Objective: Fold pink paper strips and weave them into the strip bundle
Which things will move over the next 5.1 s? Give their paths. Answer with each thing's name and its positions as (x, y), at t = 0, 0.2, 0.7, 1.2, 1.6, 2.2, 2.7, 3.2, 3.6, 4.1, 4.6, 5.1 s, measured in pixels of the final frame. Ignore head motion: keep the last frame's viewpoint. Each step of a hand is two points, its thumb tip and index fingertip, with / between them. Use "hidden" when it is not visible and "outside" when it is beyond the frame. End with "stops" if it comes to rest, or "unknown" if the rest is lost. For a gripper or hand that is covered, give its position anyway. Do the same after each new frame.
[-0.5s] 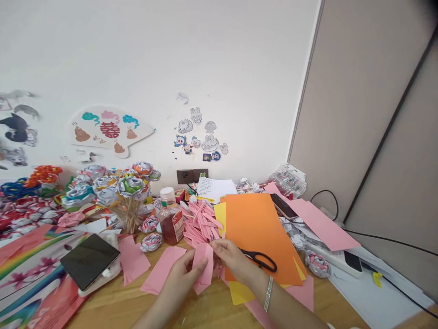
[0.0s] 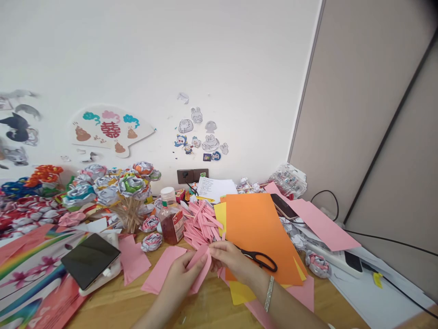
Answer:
pink paper strip: (201, 268) (200, 270) (200, 273) (200, 270) (201, 272) (201, 272) (202, 273) (203, 274) (201, 272) (203, 276) (208, 282) (210, 288)
left hand: (209, 255)/(202, 270) (208, 254)/(199, 270) (208, 255)/(204, 272) (206, 256)/(200, 272) (204, 257)/(200, 272) (206, 258)/(199, 273) (207, 259)/(203, 273) (208, 262)/(201, 275) (204, 258)/(198, 272) (201, 247)/(202, 264) (207, 249)/(206, 264) (211, 255)/(212, 264)
right hand: (209, 251)/(209, 262) (208, 250)/(209, 257) (207, 255)/(212, 263) (209, 253)/(211, 263) (206, 256)/(212, 262) (208, 256)/(213, 261) (209, 253)/(213, 261) (209, 252)/(215, 263) (207, 255)/(216, 266) (213, 256)/(218, 263) (216, 260)/(223, 264) (205, 261)/(218, 267)

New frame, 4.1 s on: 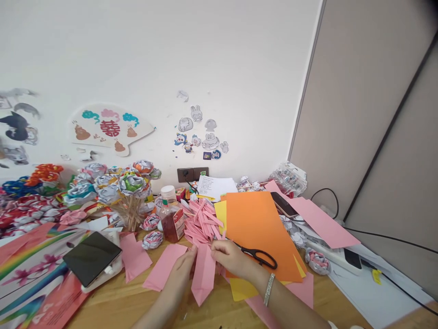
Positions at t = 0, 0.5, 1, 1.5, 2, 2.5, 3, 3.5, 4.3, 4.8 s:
pink paper strip: (203, 273) (209, 279) (211, 285) (210, 274) (212, 277) (212, 280) (211, 283) (215, 286) (204, 244) (207, 247)
left hand: (201, 245)/(203, 262) (207, 247)/(207, 261) (212, 253)/(212, 261) (200, 243)/(206, 252) (207, 252)/(207, 257) (209, 255)/(206, 264) (210, 255)/(206, 264) (213, 262)/(202, 270) (200, 245)/(193, 255) (201, 246)/(203, 241)
right hand: (213, 254)/(218, 260) (217, 258)/(223, 262) (206, 258)/(218, 264) (211, 251)/(219, 258) (209, 255)/(220, 261) (209, 254)/(219, 261) (209, 256)/(217, 264) (209, 261)/(220, 266) (214, 241)/(213, 244) (216, 241)/(210, 241)

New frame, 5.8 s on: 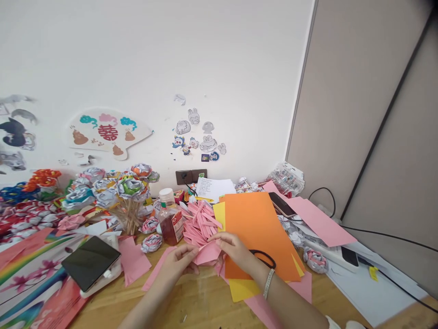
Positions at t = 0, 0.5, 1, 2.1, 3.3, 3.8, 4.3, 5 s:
pink paper strip: (207, 253) (208, 258) (210, 262) (210, 261) (210, 267) (210, 262) (211, 259) (194, 249)
left hand: (201, 249)/(200, 254) (204, 252)/(202, 259) (207, 255)/(205, 262) (206, 255)/(205, 262) (210, 258)/(201, 273) (206, 257)/(203, 266) (205, 255)/(202, 265) (207, 257)/(203, 260)
right hand: (215, 240)/(209, 242) (213, 249)/(211, 251) (209, 257)/(209, 257) (212, 252)/(211, 256) (212, 257)/(210, 259) (218, 249)/(209, 249) (220, 248)/(213, 243) (206, 260)/(207, 253)

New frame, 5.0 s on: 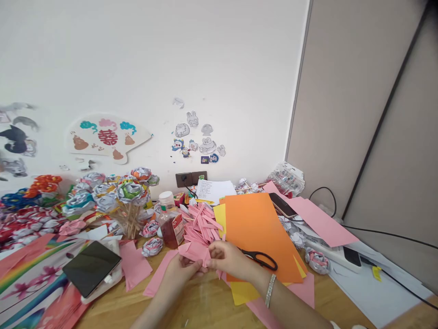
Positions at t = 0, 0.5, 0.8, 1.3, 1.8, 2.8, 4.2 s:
pink paper strip: (195, 252) (204, 250) (206, 254) (205, 254) (204, 257) (209, 264) (206, 258)
left hand: (208, 260)/(204, 263) (197, 249)/(192, 259) (200, 252)/(203, 252) (197, 251)/(200, 248) (201, 254)/(199, 259) (206, 258)/(205, 263) (201, 255)/(201, 258)
right hand: (207, 263)/(208, 256) (214, 248)/(214, 251) (215, 248)/(211, 249) (219, 248)/(210, 245) (215, 253)/(207, 251) (209, 261)/(212, 265) (213, 259)/(206, 257)

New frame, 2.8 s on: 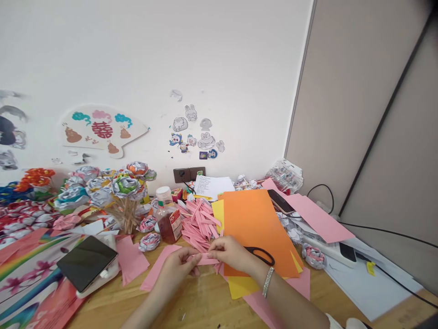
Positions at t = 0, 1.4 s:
right hand: (206, 256)/(210, 260) (211, 254)/(203, 252)

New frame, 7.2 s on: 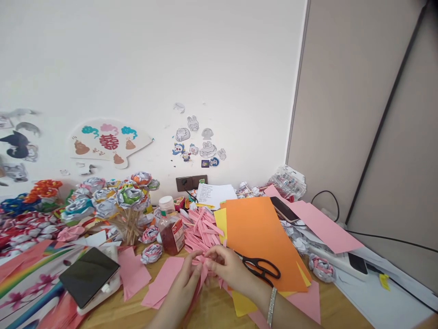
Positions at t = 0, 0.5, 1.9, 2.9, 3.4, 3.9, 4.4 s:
pink paper strip: (202, 272) (203, 288) (210, 274) (199, 260) (201, 269) stops
left hand: (202, 263)/(204, 254) (213, 267)/(209, 284) (216, 271)/(214, 287) (191, 250)/(188, 264) (196, 254)/(187, 270) (201, 255)/(196, 274) (202, 256)/(197, 273)
right hand: (207, 263)/(205, 262) (209, 263)/(215, 268) (213, 254)/(218, 260) (212, 265)/(218, 269) (206, 270)/(216, 280) (205, 273)/(214, 285) (197, 283)/(198, 292)

